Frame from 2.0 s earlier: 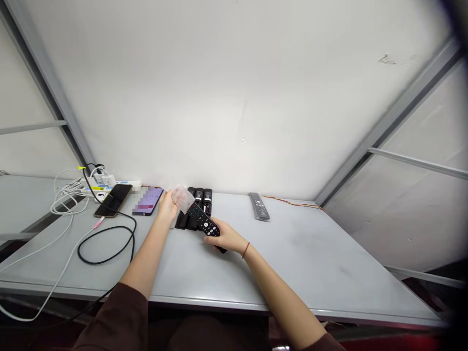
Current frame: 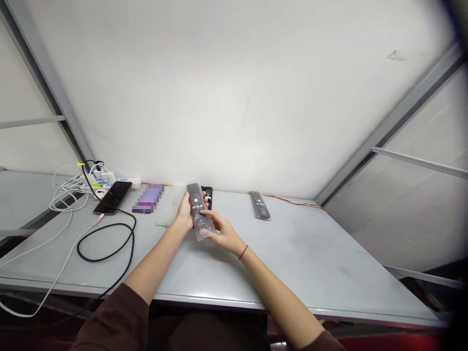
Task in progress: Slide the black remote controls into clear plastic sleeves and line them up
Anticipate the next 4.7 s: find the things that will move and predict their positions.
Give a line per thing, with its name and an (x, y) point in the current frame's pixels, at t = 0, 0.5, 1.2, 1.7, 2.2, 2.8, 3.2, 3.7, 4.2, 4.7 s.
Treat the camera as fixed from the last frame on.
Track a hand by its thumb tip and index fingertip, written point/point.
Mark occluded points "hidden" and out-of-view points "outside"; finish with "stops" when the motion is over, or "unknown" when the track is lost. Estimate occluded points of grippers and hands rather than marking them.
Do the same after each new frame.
black remote control: (197, 206) (202, 204) (198, 196) (203, 196) (207, 200) (223, 199) (247, 204) stops
clear plastic sleeve: (199, 212) (204, 211) (199, 204) (204, 205) (209, 202) (224, 200) (247, 205) stops
left hand: (189, 192)/(205, 193) (195, 196)/(210, 197) (195, 190)/(199, 186) (199, 191)/(205, 187) (207, 195)/(212, 195) (220, 206)/(222, 206) (248, 207)/(246, 207) (252, 205)/(251, 203) (254, 218)/(254, 208) (254, 218)/(255, 209)
right hand: (202, 233)/(199, 214) (206, 222)/(206, 210) (212, 231)/(203, 227) (209, 229)/(200, 225) (208, 233)/(206, 228) (220, 211)/(223, 221) (265, 205)/(260, 206) (258, 209)/(262, 205) (263, 206)/(266, 206) (258, 208)/(259, 206)

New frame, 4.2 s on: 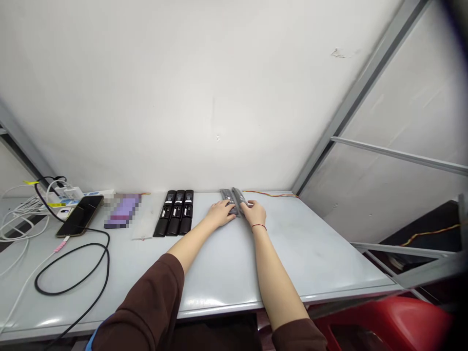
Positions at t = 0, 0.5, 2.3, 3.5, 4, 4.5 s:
black remote control: (188, 204) (188, 204) (200, 201) (186, 205) (188, 207) (179, 210)
black battery cover: (185, 226) (185, 226) (205, 232) (190, 221) (192, 221) hidden
left hand: (235, 216)/(235, 206) (236, 216)/(236, 207) (200, 210)/(199, 202) (183, 203)/(195, 203) (186, 204)/(192, 202) (181, 203)/(179, 197)
right hand: (243, 203)/(246, 202) (239, 206)/(240, 203) (201, 239)/(207, 233) (188, 234)/(190, 204) (190, 234)/(191, 205) (192, 221)/(190, 208)

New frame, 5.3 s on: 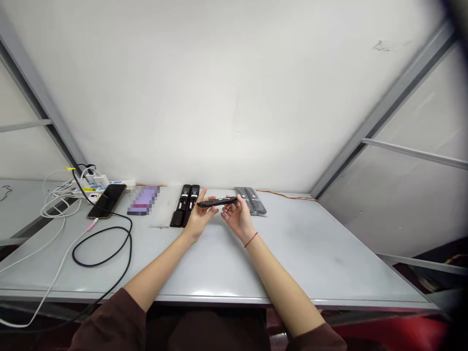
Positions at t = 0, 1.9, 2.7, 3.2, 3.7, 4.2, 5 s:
black remote control: (218, 202) (201, 220) (198, 221) (198, 217) (200, 213) (194, 208) (193, 207)
clear plastic sleeve: hidden (168, 193) (168, 189) (185, 192) (193, 203) (193, 208) (195, 214)
left hand: (215, 207)/(207, 188) (158, 186)/(162, 182) (165, 188)/(169, 183) (181, 192)/(190, 189) (186, 197)/(200, 195) stops
right hand: (237, 195)/(230, 198) (201, 235)/(204, 229) (200, 237)/(203, 232) (199, 220)/(202, 221) unknown

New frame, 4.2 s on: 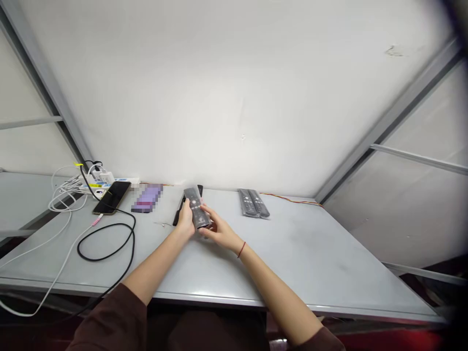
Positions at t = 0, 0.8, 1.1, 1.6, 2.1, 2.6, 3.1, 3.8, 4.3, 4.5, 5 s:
black remote control: (197, 209) (196, 208) (197, 207) (184, 195) (195, 197) (197, 201) (200, 201) (199, 202) (199, 204) (201, 206) (205, 206)
clear plastic sleeve: (197, 208) (198, 214) (199, 214) (188, 203) (197, 205) (199, 208) (202, 210) (200, 212) (200, 210) (202, 208) (205, 207)
left hand: (190, 199)/(201, 198) (190, 196)/(203, 196) (190, 197)/(203, 198) (182, 190)/(187, 186) (193, 191)/(197, 186) (205, 200)/(202, 191) (207, 207)/(205, 190) (202, 198)/(202, 191) (202, 199)/(205, 193) (205, 200)/(208, 195) (210, 202)/(212, 197)
right hand: (200, 231)/(199, 207) (201, 228)/(198, 211) (203, 225)/(200, 211) (213, 220)/(206, 220) (205, 224)/(198, 227) (204, 228)/(196, 227) (205, 225)/(196, 221) (204, 229)/(196, 227) (205, 234)/(195, 230) (206, 233)/(199, 234) (211, 232)/(203, 229)

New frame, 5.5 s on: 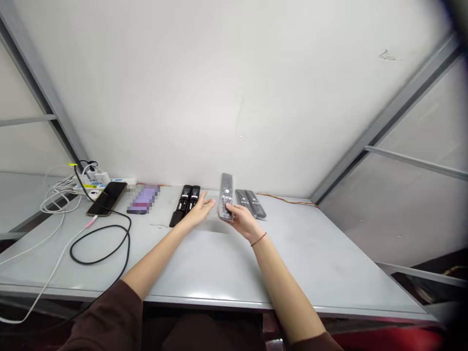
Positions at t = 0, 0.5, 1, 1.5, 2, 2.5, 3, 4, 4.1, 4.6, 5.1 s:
black remote control: (227, 196) (273, 200) (265, 203) stops
clear plastic sleeve: (227, 198) (273, 202) (265, 204) stops
black remote control: (194, 198) (194, 198) (194, 198) (194, 198) (194, 196) (196, 202) (200, 202) (202, 203) (204, 204) (201, 204) (205, 207)
black battery cover: (187, 222) (187, 222) (187, 222) (188, 222) (188, 222) (196, 228) (211, 219) (204, 218) (204, 219) (202, 217) hidden
left hand: (215, 202)/(210, 192) (259, 219)/(259, 208) (259, 218)/(260, 209) (235, 196)/(237, 192) (195, 197)/(194, 200) (204, 209)/(200, 202) (207, 210)/(204, 203) (201, 200)/(209, 200) (203, 200)/(209, 200) (202, 200)/(204, 199) (193, 194)/(191, 192)
right hand: (225, 204)/(223, 206) (272, 204)/(272, 207) (267, 207)/(264, 210) (266, 202)/(273, 199) (180, 231)/(190, 214) (189, 237)/(196, 220) (208, 227)/(209, 219) (203, 230)/(205, 202) (202, 232)/(206, 202) (202, 231)/(205, 203) (214, 210)/(212, 202)

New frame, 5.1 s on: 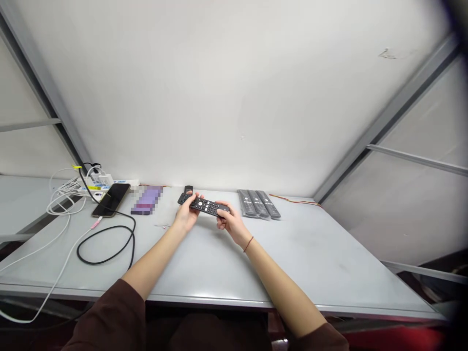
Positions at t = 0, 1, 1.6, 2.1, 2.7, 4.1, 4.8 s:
black remote control: (210, 207) (212, 201) (216, 212) (212, 213) (201, 220) (203, 220) (208, 217)
clear plastic sleeve: hidden hidden (171, 208) (170, 198) (175, 197) (187, 196) (198, 201)
left hand: (196, 194)/(195, 192) (204, 198)/(207, 198) (172, 205)/(167, 205) (165, 187)/(165, 188) (165, 189)/(168, 185) (177, 188)/(185, 183) (194, 195)/(204, 196)
right hand: (218, 211)/(216, 203) (218, 216)/(220, 210) (208, 223)/(216, 220) (205, 227)/(213, 222) (201, 238)/(206, 230) (200, 230)/(206, 230) (212, 214)/(209, 218)

